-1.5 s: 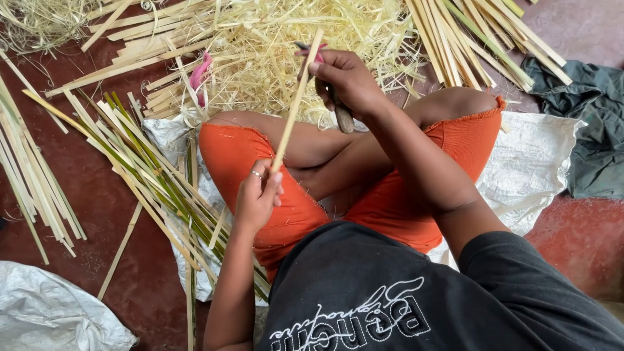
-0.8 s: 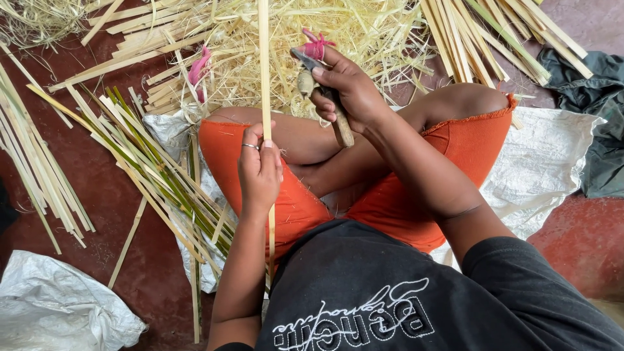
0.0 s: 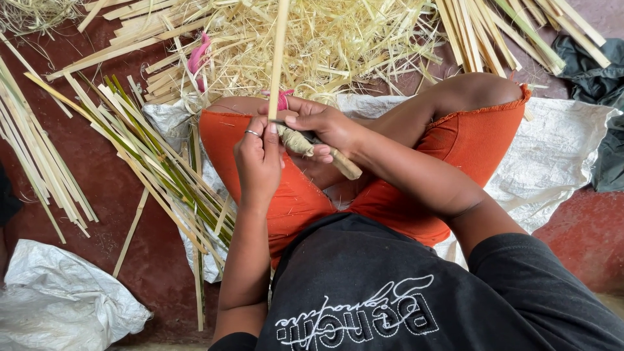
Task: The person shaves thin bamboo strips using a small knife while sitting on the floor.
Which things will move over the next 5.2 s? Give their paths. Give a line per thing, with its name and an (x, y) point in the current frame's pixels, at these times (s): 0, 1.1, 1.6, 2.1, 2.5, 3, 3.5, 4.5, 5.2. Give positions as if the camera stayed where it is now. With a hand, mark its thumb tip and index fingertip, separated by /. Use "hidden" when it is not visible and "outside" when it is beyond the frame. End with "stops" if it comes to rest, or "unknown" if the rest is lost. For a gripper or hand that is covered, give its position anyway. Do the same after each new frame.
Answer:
small knife with wrapped wooden handle: (317, 148) (318, 162) (368, 93) (318, 162) (348, 111) (330, 157) (412, 64) (398, 80) (321, 166)
pale yellow bamboo strip: (274, 102) (284, 126) (305, 163) (284, 124) (298, 151) (291, 136) (275, 161) (269, 156) (288, 107)
left hand: (268, 126)/(278, 122) (277, 153)/(286, 158) (296, 187)/(301, 197) (275, 154)/(287, 161) (289, 174)/(299, 181) (283, 164)/(292, 171) (269, 190)/(279, 197) (260, 187)/(268, 194) (273, 149)/(281, 153)
right hand: (293, 121)/(267, 109) (287, 130)/(268, 127) (364, 39)/(339, 42) (292, 138)/(269, 127) (330, 76)/(313, 61) (305, 125)/(291, 122) (336, 92)/(315, 82) outside (293, 135)/(294, 135)

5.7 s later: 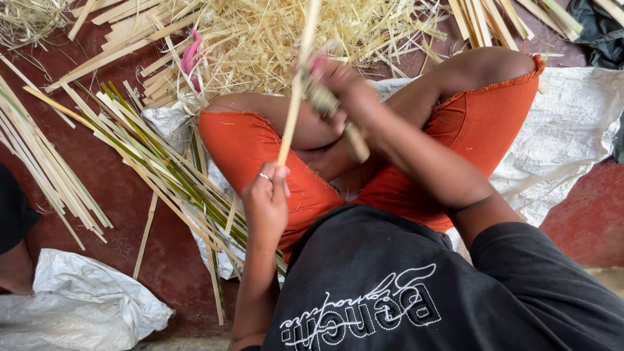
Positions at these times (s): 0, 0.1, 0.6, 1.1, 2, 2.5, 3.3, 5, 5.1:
small knife with wrapped wooden handle: (336, 115) (340, 102) (322, 155) (323, 158) (330, 132) (341, 126) (329, 165) (436, 64) (379, 79)
pale yellow bamboo strip: (292, 117) (296, 118) (286, 105) (290, 115) (274, 121) (301, 111) (292, 108) (291, 110) (278, 100)
left hand: (280, 168)/(289, 176) (284, 168)/(292, 175) (277, 162)/(285, 167) (279, 172)/(286, 177) (268, 155)/(268, 139) (285, 153)/(292, 151) (282, 159)/(291, 157) (263, 202)/(270, 200) (267, 187)/(273, 182)
right hand: (314, 70)/(299, 74) (321, 60)/(312, 61) (291, 121)/(291, 125) (294, 130)/(273, 112) (318, 98)/(310, 74) (316, 89)/(306, 87) (296, 136)/(293, 140) (434, 16)/(417, 37) (357, 26)/outside

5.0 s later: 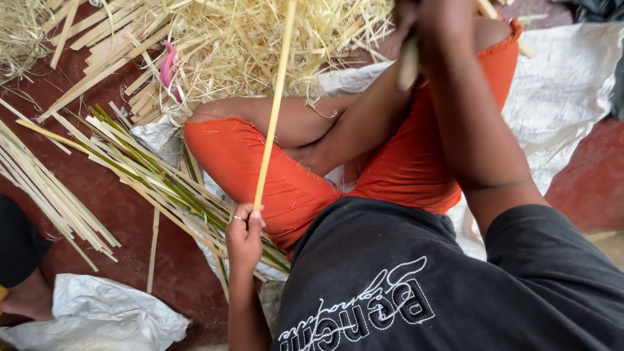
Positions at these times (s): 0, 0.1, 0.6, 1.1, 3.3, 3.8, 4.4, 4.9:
small knife with wrapped wooden handle: (409, 54) (353, 77) (310, 90) (295, 173) (373, 22) outside outside (237, 140)
pale yellow bamboo strip: (274, 117) (258, 109) (276, 70) (173, 114) hidden (159, 188) (125, 164) (15, 110)
left hand: (258, 211)/(264, 207) (258, 196)/(264, 190) (262, 123)/(269, 120) outside/(25, 24) unknown
right hand: (400, 6)/(387, 29) (322, 28)/outside (275, 45)/(279, 57) (252, 167)/(252, 173) outside outside outside (165, 148)/(162, 134)

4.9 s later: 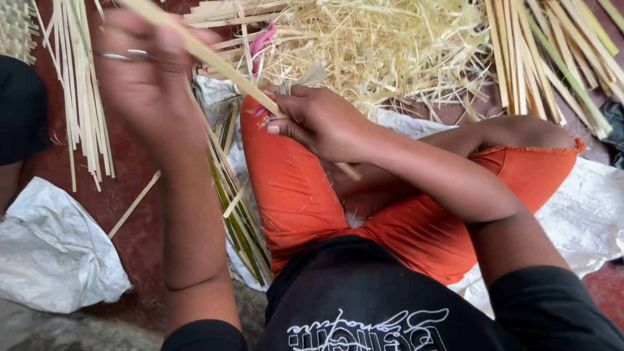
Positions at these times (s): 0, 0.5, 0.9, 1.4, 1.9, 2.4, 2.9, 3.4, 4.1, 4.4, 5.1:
small knife with wrapped wooden handle: (327, 154) (410, 100) (463, 65) (373, 109) (378, 103) (376, 105) (409, 79) (418, 78) (411, 75) (349, 143) (354, 130)
pale yellow bamboo strip: (210, 59) (301, 7) (380, 49) (329, 71) (334, 100) (331, 98) (336, 124) (334, 125) (328, 129) (307, 105) (314, 112)
left hand: (147, 35)/(139, 31) outside/(300, 6) (380, 44)/(361, 69) (320, 71)/(322, 93) (331, 105)/(331, 123) (322, 122)/(318, 140) (318, 162)/(316, 173) (311, 171)/(307, 180) (306, 165)/(310, 168) (296, 141)/(301, 143) (305, 147)/(308, 151)
right hand: (273, 134)/(270, 122) (396, 48)/outside outside (346, 63)/(317, 41) (352, 64)/(326, 38) (350, 64)/(327, 57) (388, 28)/(363, 26) (398, 22)/(368, 22) (388, 35)/(376, 29) (321, 109)/(311, 110) (328, 97)/(310, 90)

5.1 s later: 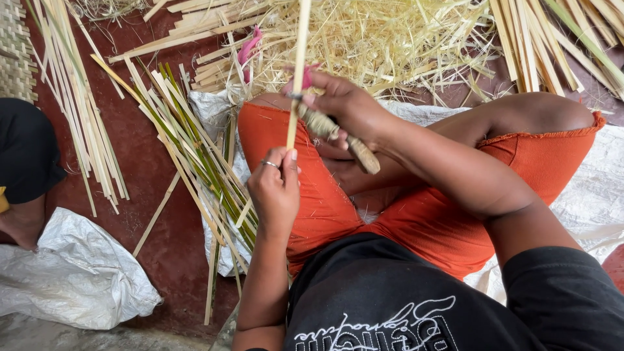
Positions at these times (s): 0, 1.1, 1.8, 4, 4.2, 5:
small knife with wrapped wooden handle: (336, 132) (354, 103) (358, 126) outside outside outside
pale yellow bamboo strip: (293, 117) (297, 135) (281, 140) hidden hidden hidden
left hand: (290, 154)/(294, 157) (293, 171)/(296, 173) (282, 175)/(283, 156) unknown
right hand: (304, 102)/(285, 96) (322, 64)/(301, 58) (324, 83)/(304, 67) outside outside outside

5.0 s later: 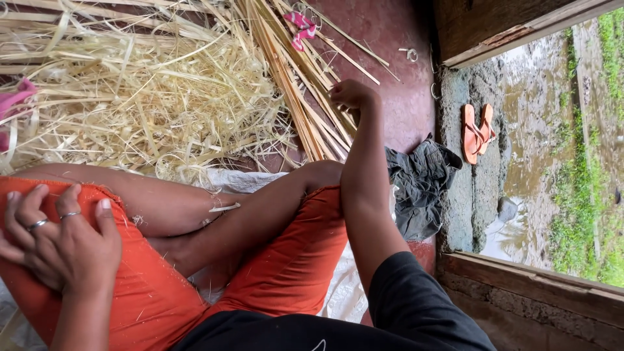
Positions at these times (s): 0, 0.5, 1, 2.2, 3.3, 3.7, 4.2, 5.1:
small knife with wrapped wooden handle: (351, 110) (349, 112) (336, 102) (357, 90) (234, 209) (241, 211) (248, 200) (238, 212)
green bamboo strip: hidden hidden hidden (355, 69) (186, 137) (201, 149) (207, 162) (200, 159)
left hand: (100, 201)/(78, 192) (97, 202)/(74, 195) (103, 203)/(82, 192) (102, 217)/(79, 205) (185, 205)/(201, 205) (186, 204)/(201, 210) (193, 225)/(205, 234) (183, 213)/(199, 212)
right hand: (333, 100)/(331, 102) (329, 101)/(328, 100) (317, 105)/(326, 103) (360, 52)/(350, 37) (209, 184)/(184, 163) (208, 185)/(182, 178) (219, 171)/(196, 167) (213, 184)/(187, 171)

